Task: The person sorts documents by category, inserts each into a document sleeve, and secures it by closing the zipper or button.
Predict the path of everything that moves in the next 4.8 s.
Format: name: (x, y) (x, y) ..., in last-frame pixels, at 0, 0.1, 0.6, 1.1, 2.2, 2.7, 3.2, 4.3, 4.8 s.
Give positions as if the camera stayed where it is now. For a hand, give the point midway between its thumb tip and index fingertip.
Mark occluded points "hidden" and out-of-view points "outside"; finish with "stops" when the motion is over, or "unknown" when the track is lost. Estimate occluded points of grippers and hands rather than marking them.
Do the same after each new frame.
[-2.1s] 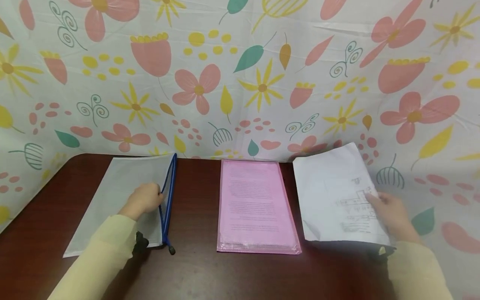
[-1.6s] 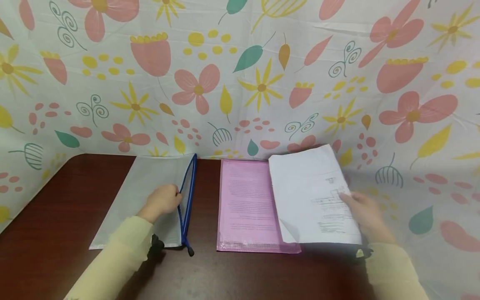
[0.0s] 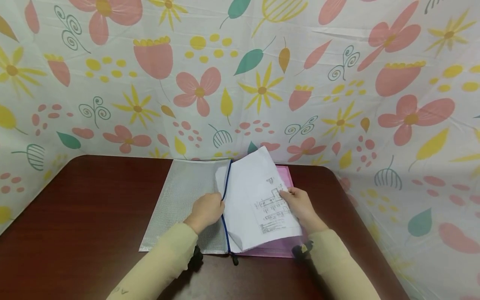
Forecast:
white paper with printed diagram: (257, 200) (256, 197) (249, 198) (248, 199) (247, 199) (246, 199) (246, 203) (240, 200) (234, 199)
left hand: (228, 205) (229, 205) (235, 205) (240, 225) (232, 227) (232, 206) (227, 209) (227, 204) (229, 203)
right hand: (288, 193) (288, 191) (280, 194) (280, 194) (279, 195) (279, 197) (278, 198) (274, 190) (268, 191)

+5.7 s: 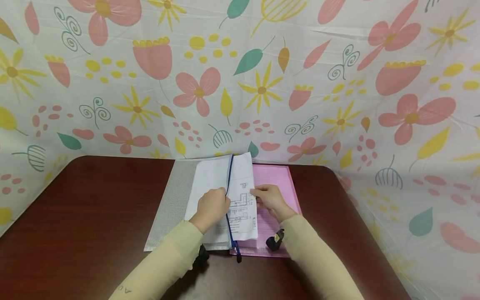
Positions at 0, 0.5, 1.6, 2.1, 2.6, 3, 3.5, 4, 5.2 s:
white paper with printed diagram: (222, 198) (215, 199) (204, 200) (194, 200) stops
left hand: (233, 200) (234, 199) (235, 196) (228, 193) (235, 205) (237, 231) stops
right hand: (259, 190) (252, 191) (240, 190) (240, 196) (245, 242) (244, 241) (243, 238) (243, 231) (242, 221)

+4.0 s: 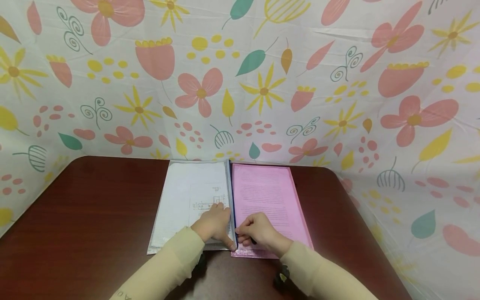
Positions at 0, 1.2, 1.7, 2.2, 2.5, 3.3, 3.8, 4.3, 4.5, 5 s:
right hand: (244, 232) (243, 222) (243, 219) (242, 216) (242, 214) (242, 211) (241, 210) (241, 207) stops

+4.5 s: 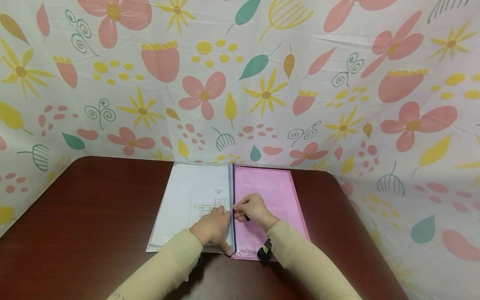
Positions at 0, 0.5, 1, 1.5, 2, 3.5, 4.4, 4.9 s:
right hand: (242, 208) (241, 206) (241, 204) (242, 201) (242, 198) (241, 189) (240, 183) (239, 180)

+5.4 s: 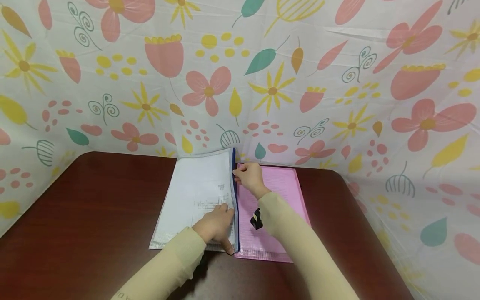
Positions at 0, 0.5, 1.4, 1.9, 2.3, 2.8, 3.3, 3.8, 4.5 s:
right hand: (242, 173) (242, 167) (243, 159) (245, 154) (247, 151) (250, 148) (250, 149) (249, 152) (250, 164)

